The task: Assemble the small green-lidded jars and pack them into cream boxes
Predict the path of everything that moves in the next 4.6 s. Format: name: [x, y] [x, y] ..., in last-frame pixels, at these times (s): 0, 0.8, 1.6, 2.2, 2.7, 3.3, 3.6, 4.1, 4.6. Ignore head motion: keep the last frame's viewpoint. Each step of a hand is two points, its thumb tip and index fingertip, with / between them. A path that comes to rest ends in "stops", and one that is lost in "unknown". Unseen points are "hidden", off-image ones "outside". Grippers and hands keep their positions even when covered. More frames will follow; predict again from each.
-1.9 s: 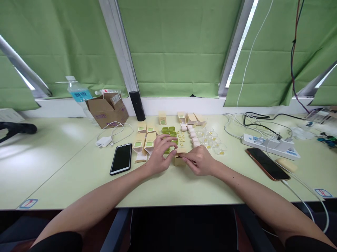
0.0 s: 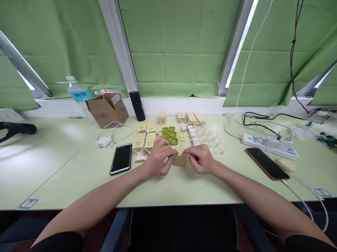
cream cardboard box: [180, 158] [180, 156] [179, 156] [181, 157] [174, 114] [170, 118] stops
left hand: [173, 156]/[178, 157] [169, 154]/[178, 148] [168, 153]/[175, 151] [177, 159]/[186, 148] [173, 118]/[176, 110] [170, 120]/[172, 114] [172, 127]/[174, 125] [180, 125]/[178, 123] [179, 125]/[178, 121]
right hand: [189, 155]/[185, 158] [188, 159]/[195, 166] [187, 156]/[191, 161] [187, 169]/[192, 175] [184, 172]/[191, 178] [183, 169]/[191, 174] [181, 171]/[190, 176] stops

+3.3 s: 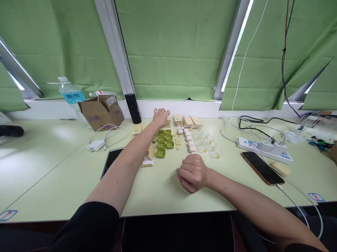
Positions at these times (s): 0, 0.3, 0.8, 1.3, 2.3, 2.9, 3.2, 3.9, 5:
green square jar lid: [161, 153] [161, 153] [161, 153] [161, 153] [161, 153] [161, 153] [161, 153] [161, 153] [157, 140]
left hand: [166, 123]/[169, 117] [169, 130]/[170, 128] [176, 128]/[175, 127] [176, 128]/[174, 124] [177, 124]/[175, 122] [162, 122]/[167, 119] [153, 136]/[157, 134] [161, 158]/[162, 153] [162, 145]/[158, 134]
right hand: [178, 175]/[186, 180] [177, 176]/[185, 181] [178, 177]/[185, 181] [177, 178]/[185, 182] [177, 178]/[184, 182] [174, 175]/[181, 177] [176, 177]/[178, 176] [178, 163]/[181, 166] [181, 156]/[179, 156]

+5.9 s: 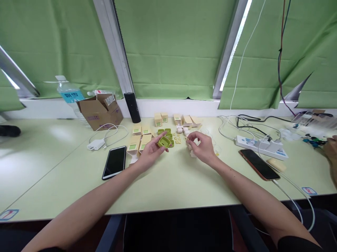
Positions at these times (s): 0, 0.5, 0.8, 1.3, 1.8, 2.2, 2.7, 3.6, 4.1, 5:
green square jar lid: [164, 142] [170, 147] [173, 151] [175, 154] [175, 156] [176, 157] [173, 150] [176, 154] stops
small yellow lid loop: [187, 139] [178, 145] [177, 152] [176, 153] hidden hidden hidden hidden hidden hidden
left hand: [168, 147]/[169, 133] [168, 150]/[172, 141] [172, 154]/[174, 145] [174, 158]/[176, 147] [176, 160]/[176, 150] [176, 162]/[176, 153] [172, 154]/[170, 147] [172, 152]/[171, 152] [172, 157]/[179, 149] [172, 158]/[179, 149]
right hand: [188, 140]/[189, 141] [184, 149]/[179, 149] [182, 153]/[176, 152] [181, 152]/[178, 154] [180, 155]/[176, 159] [180, 156]/[179, 161] [177, 158]/[178, 146] [177, 158]/[175, 148] [179, 156]/[175, 155] [179, 155]/[173, 157]

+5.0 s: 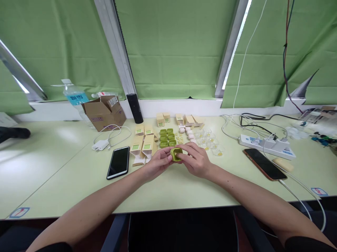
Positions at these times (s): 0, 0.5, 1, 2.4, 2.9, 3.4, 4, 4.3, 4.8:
green square jar lid: [177, 155] [177, 154] [167, 143] [173, 147] [174, 150] [175, 150] [172, 151] [170, 148] [173, 151]
white rounded jar insert: hidden hidden [196, 152] [180, 148] [180, 151] [179, 151] [177, 152] [175, 150] [176, 154]
left hand: [174, 157]/[182, 149] [174, 156]/[180, 148] [168, 147]/[166, 139] [172, 148]/[173, 142] [175, 152]/[174, 146] [175, 153]/[175, 145] [176, 157]/[176, 142] [175, 153]/[173, 139] [179, 158]/[181, 145]
right hand: [181, 155]/[176, 156] [180, 158]/[176, 156] [198, 150]/[197, 148] [182, 149]/[181, 147] [180, 151]/[178, 151] [179, 152]/[176, 152] [177, 153]/[173, 153] [175, 155]/[174, 149] [179, 158]/[174, 153]

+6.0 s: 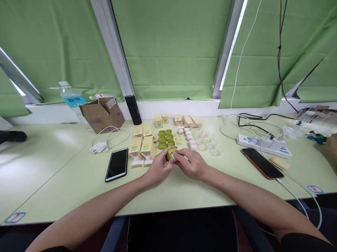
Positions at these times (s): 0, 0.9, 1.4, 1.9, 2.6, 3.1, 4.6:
green square jar lid: [171, 153] [170, 154] [172, 152] [165, 143] [165, 144] [164, 143] [172, 152]
white rounded jar insert: [174, 156] [172, 156] [174, 154] [168, 144] [169, 145] [167, 144] hidden
clear plastic jar: [216, 150] [216, 150] [216, 150] [216, 150] [213, 153] [174, 160] [174, 159]
left hand: [176, 159]/[178, 148] [177, 159]/[180, 152] [172, 158]/[179, 150] [168, 148]/[166, 138] [167, 148]/[166, 138] [166, 148]/[164, 136] [174, 158]/[175, 149]
right hand: [175, 161]/[170, 155] [174, 163]/[170, 150] [177, 158]/[173, 149] [212, 144]/[212, 141] [218, 156]/[215, 158] [179, 160]/[182, 162] [173, 160]/[174, 152]

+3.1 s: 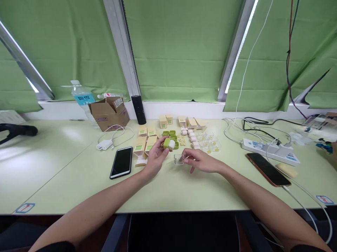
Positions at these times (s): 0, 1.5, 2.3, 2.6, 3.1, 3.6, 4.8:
green square jar lid: [168, 143] [176, 153] [176, 154] stops
left hand: [170, 148]/[169, 137] [178, 158]/[179, 149] [177, 160]/[180, 152] [177, 160]/[179, 150] [172, 159]/[178, 149] [169, 158]/[174, 157] [157, 147]/[151, 140]
right hand: [182, 161]/[186, 163] [176, 161]/[178, 153] [176, 162]/[177, 154] [175, 162]/[177, 155] [176, 165]/[181, 157] [182, 161]/[179, 157] [181, 162]/[179, 154]

